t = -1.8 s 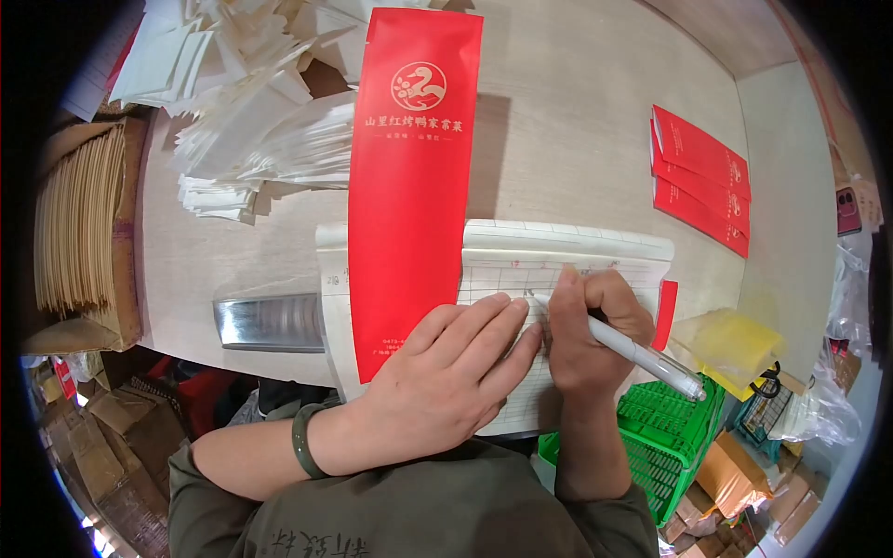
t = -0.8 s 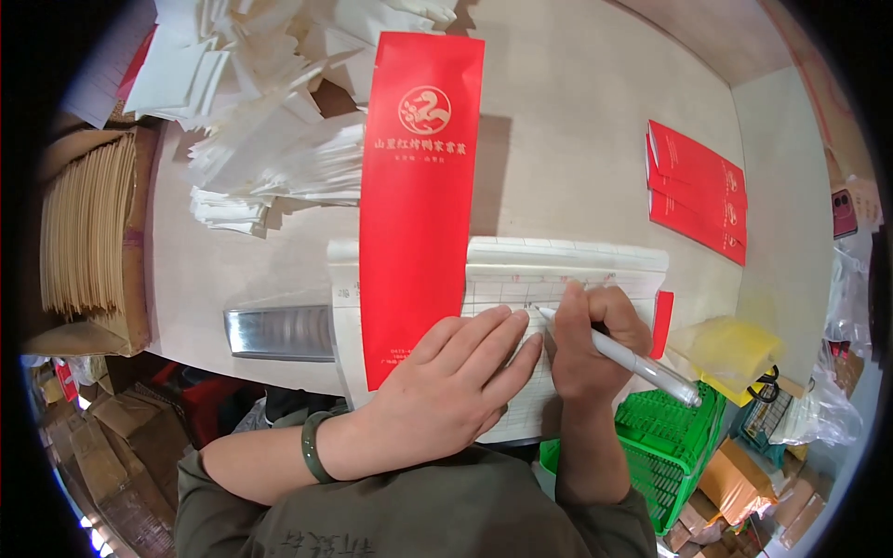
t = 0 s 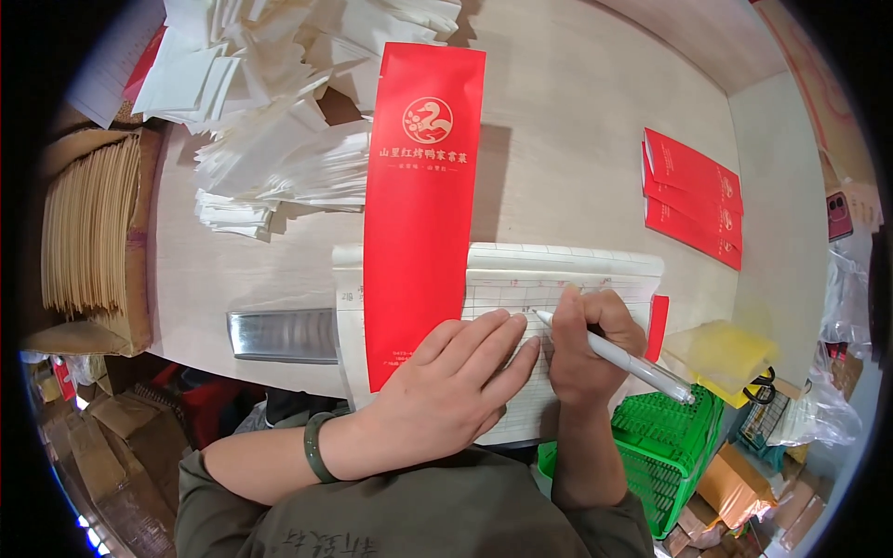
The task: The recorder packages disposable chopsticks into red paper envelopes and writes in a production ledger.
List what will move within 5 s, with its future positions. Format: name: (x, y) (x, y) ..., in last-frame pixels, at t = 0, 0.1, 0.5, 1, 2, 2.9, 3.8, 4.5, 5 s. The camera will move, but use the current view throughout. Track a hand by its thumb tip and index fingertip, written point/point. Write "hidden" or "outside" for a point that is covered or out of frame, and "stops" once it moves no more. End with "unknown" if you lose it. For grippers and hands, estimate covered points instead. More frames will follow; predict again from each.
white pen: (617, 357) (618, 358) (615, 359) (617, 359) (622, 358) (618, 357) (620, 355) (621, 356) (631, 338)
right hand: (565, 292)/(570, 334) (566, 292)/(571, 334) (562, 293)/(573, 336) (561, 292)/(573, 336) (571, 293)/(575, 334) (567, 291)/(575, 336) (569, 290)/(579, 332) (570, 291)/(582, 335) (582, 281)/(585, 315)

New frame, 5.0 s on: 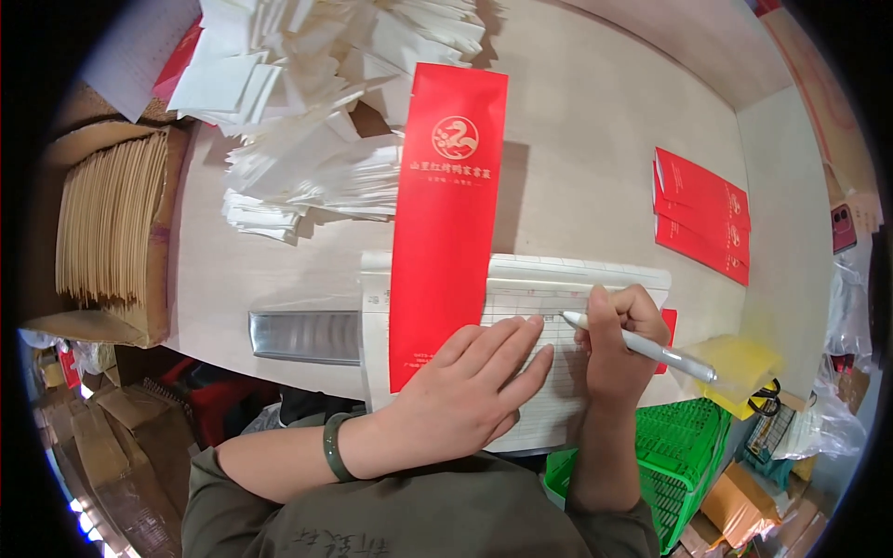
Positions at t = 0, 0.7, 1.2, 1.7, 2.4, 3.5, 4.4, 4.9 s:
white pen: (640, 346) (632, 363) stops
right hand: (594, 292)/(597, 325) (586, 301)/(591, 340) (585, 298)/(594, 340) stops

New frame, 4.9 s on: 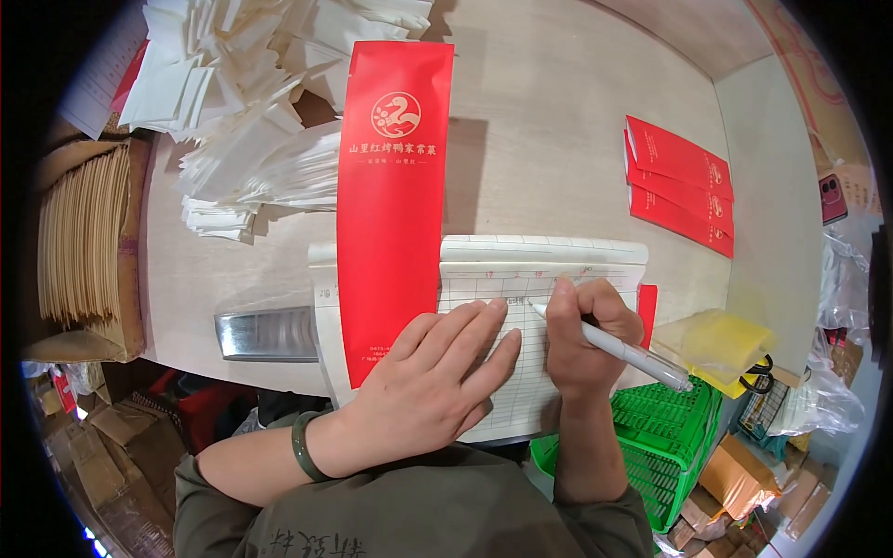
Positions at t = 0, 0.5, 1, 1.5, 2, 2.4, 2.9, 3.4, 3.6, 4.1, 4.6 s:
red paper envelope: (391, 212) (390, 211) (389, 209) (403, 206) (391, 187) (466, 160) (503, 159) (641, 178) stops
white pen: (613, 346) (614, 345) (614, 343) (623, 340) (625, 335) (613, 342) (611, 349) (612, 345) (621, 344) (632, 335) (655, 421)
left hand: (474, 397)/(514, 336) (474, 398)/(514, 336) (473, 396)/(513, 334) (406, 361)/(375, 271) (322, 321)/(314, 258) (372, 244)/(400, 186) (393, 224)/(399, 185) (553, 150)/(528, 54) (407, 247)/(404, 158) (309, 376)/(306, 353) (327, 377)/(320, 335)
right hand: (557, 282)/(571, 326) (562, 281)/(571, 323) (561, 279)/(577, 324) (581, 279)/(581, 322) (580, 275)/(581, 317) (564, 282)/(569, 322) (565, 283)/(577, 328) (559, 283)/(566, 322) (576, 284)/(575, 323) (610, 277)/(593, 312) (664, 372)/(660, 347)

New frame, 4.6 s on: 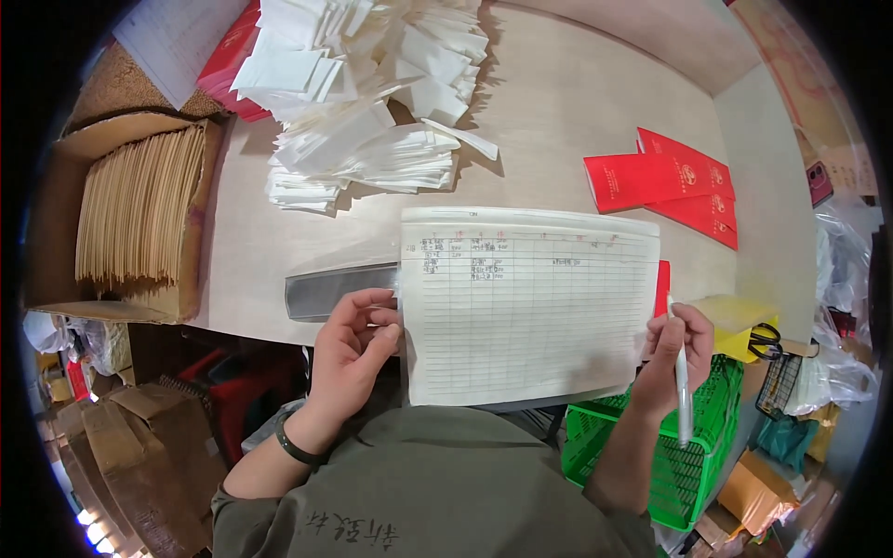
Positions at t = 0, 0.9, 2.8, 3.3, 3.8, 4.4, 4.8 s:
red paper envelope: (653, 180) (653, 180) (691, 167) stops
white pen: (679, 370) (768, 398) hidden hidden hidden hidden hidden
white lined ledger: (525, 308) (505, 285) hidden hidden hidden hidden hidden
folded white napkin: (463, 138) (463, 138) (463, 138) (475, 142) (378, 279) (396, 279) hidden
pair of wooden chopsticks: hidden hidden hidden hidden (146, 219) (394, 285) hidden
left hand: (396, 332)/(391, 297) (389, 228)/(392, 196) (118, 308)/(89, 292) (164, 237)/(158, 237) (153, 246)/(153, 237) (344, 291)/(343, 281) (422, 291)/(413, 248)
right hand: (682, 323)/(676, 307) (766, 402)/(805, 400) (637, 167)/(675, 151) (513, 166)/(512, 155) (405, 296)/(417, 288) (450, 325)/(464, 293) (449, 316)/(447, 282)

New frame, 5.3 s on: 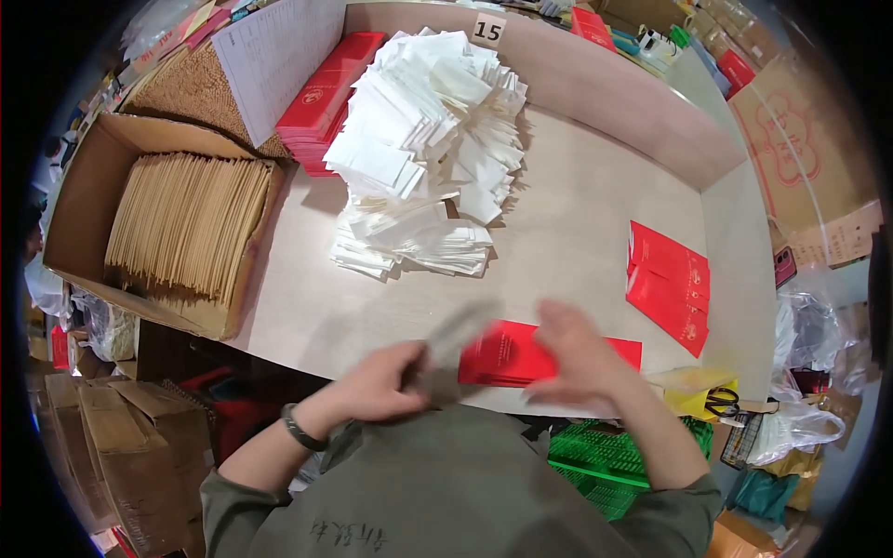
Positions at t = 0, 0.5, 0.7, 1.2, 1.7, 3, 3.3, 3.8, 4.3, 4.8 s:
metal scoop: (449, 342) (438, 340) (411, 359) (343, 356) (343, 356) (343, 356) (343, 356) (343, 356) (343, 356) (447, 334)
red paper envelope: (537, 357) (561, 355) (551, 356) (519, 364) (519, 364) (519, 364) (519, 364) (528, 363) (536, 365) (663, 272)
folded white napkin: hidden hidden hidden (425, 252) (445, 314) (401, 342) (409, 358) (404, 360) hidden hidden
pair of wooden chopsticks: hidden hidden hidden hidden (225, 219) (374, 292) (382, 286) (377, 361) hidden hidden
left hand: (425, 399)/(419, 372) (407, 382)/(405, 339) (400, 387)/(416, 343) (218, 265)/(209, 255) (202, 253)/(199, 257) (324, 351)/(331, 339) (335, 344)/(345, 341) (320, 366)/(323, 362) (446, 362)/(443, 331) (422, 397)/(420, 373)
right hand: (532, 351)/(543, 329) (476, 355)/(496, 356) (461, 361)/(471, 360) (460, 242)/(469, 230) (467, 308)/(469, 300) (424, 362)/(413, 350) (430, 365)/(429, 353) (458, 390)/(467, 369) (458, 372)/(456, 349) (542, 356)/(546, 326)

